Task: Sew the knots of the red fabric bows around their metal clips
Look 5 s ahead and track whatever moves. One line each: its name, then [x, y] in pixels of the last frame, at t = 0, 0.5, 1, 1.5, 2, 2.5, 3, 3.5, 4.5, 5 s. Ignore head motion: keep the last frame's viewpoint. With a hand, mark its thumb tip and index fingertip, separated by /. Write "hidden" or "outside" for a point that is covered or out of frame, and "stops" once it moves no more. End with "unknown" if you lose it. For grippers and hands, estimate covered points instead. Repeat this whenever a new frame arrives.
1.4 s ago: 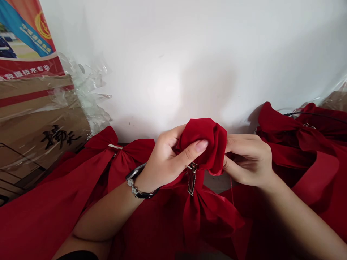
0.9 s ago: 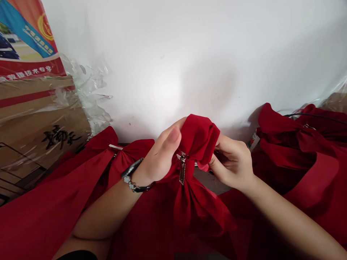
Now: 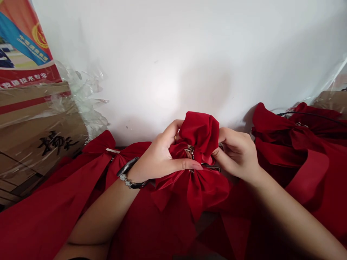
red fabric bow with metal clip: [194, 155] [194, 153] [195, 153] [194, 155] [197, 158] [189, 146] [188, 141] [184, 142] [183, 139] [179, 134]
left hand: [202, 167]/[198, 130] [202, 163]/[196, 138] [206, 167]/[201, 137] [205, 167]/[206, 140] [205, 173]/[206, 146] [199, 153]/[197, 139] [196, 144]/[190, 138] [195, 144]/[189, 141] [192, 137]/[186, 131] [188, 133]/[179, 134]
right hand: [205, 145]/[215, 155] [205, 143]/[213, 151] [211, 148]/[219, 158] [208, 149]/[218, 159] [211, 153]/[221, 165] [198, 138]/[203, 139] [202, 137]/[201, 136] [195, 141]/[191, 141] unknown

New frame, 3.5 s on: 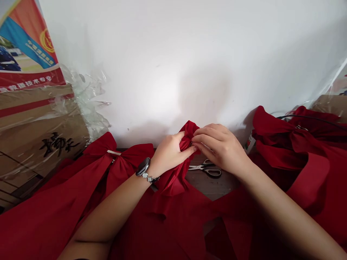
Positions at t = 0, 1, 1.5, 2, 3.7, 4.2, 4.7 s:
red fabric bow with metal clip: [185, 144] [185, 141] [181, 137] [197, 150] [195, 159] stops
left hand: [197, 146]/[191, 143] [194, 140]/[188, 134] [190, 135]/[181, 136] [208, 156]/[202, 143] [196, 176]/[198, 145] [199, 177]/[197, 148] [207, 178]/[198, 148]

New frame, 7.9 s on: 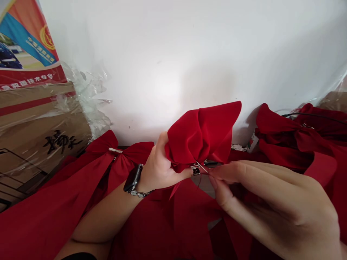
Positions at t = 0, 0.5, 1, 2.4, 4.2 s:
red fabric bow with metal clip: [198, 159] [199, 159] [200, 160] [198, 170] [203, 172]
sewing needle with red thread: [202, 168] [202, 169] [203, 167] hidden [213, 180]
right hand: [219, 178]/[220, 195] [219, 181]/[227, 209] [218, 180]/[217, 195] [216, 174]/[224, 186] [252, 185]/[226, 201]

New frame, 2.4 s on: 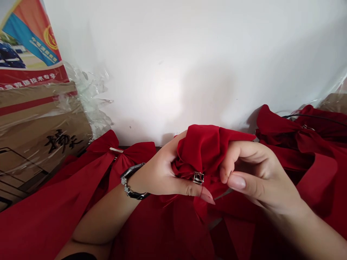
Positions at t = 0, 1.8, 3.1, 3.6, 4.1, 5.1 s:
red fabric bow with metal clip: [201, 170] [206, 172] [204, 163] [205, 164] [205, 165] [194, 162]
sewing needle with red thread: hidden [216, 180] [211, 171] [211, 171] [212, 172] [200, 178]
left hand: [214, 203]/[214, 148] [212, 177]/[200, 135] [210, 171]/[193, 138] unknown
right hand: [219, 173]/[227, 185] [255, 185]/[229, 200] [226, 184]/[230, 209] [231, 183]/[240, 214] [233, 184]/[230, 205] [199, 197]/[181, 195]

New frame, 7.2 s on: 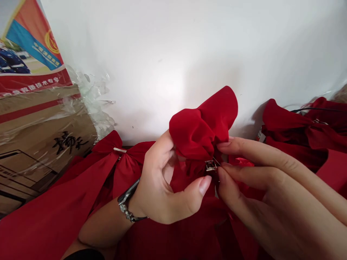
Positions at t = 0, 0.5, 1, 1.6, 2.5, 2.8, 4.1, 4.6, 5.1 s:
red fabric bow with metal clip: [205, 159] [207, 157] [206, 156] [207, 155] [202, 143] [197, 138] [198, 143] [195, 140] [200, 148]
sewing needle with red thread: [217, 162] [220, 171] [218, 167] [216, 165] hidden hidden [202, 144] hidden hidden
left hand: [211, 177]/[214, 135] [215, 176]/[206, 135] [214, 176]/[200, 139] [214, 172]/[198, 133] [209, 154]/[208, 129] [202, 147]/[200, 124] [203, 152]/[204, 137] [198, 149]/[195, 140] [202, 160]/[204, 140]
right hand: [227, 177]/[214, 182] [225, 192]/[225, 179] [230, 173]/[228, 188] [221, 173]/[229, 184] [209, 143]/[215, 145] [214, 133]/[213, 144] [218, 134]/[222, 152] [213, 137]/[214, 148] [216, 138]/[214, 151]

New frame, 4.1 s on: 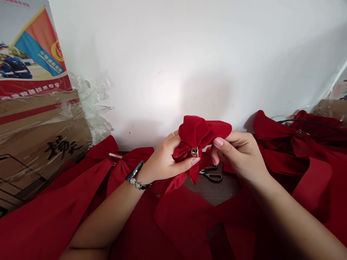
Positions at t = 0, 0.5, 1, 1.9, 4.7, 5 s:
red fabric bow with metal clip: [194, 150] [192, 147] [196, 155] [203, 159] [202, 168] [203, 167]
left hand: [198, 159]/[200, 145] [194, 156]/[191, 147] [197, 166]/[200, 147] [204, 168]/[209, 159] [201, 185]/[202, 172] [207, 186]/[202, 175]
right hand: [212, 142]/[216, 159] [207, 145]/[209, 156] [210, 146]/[209, 158] [212, 155]/[232, 166] unknown

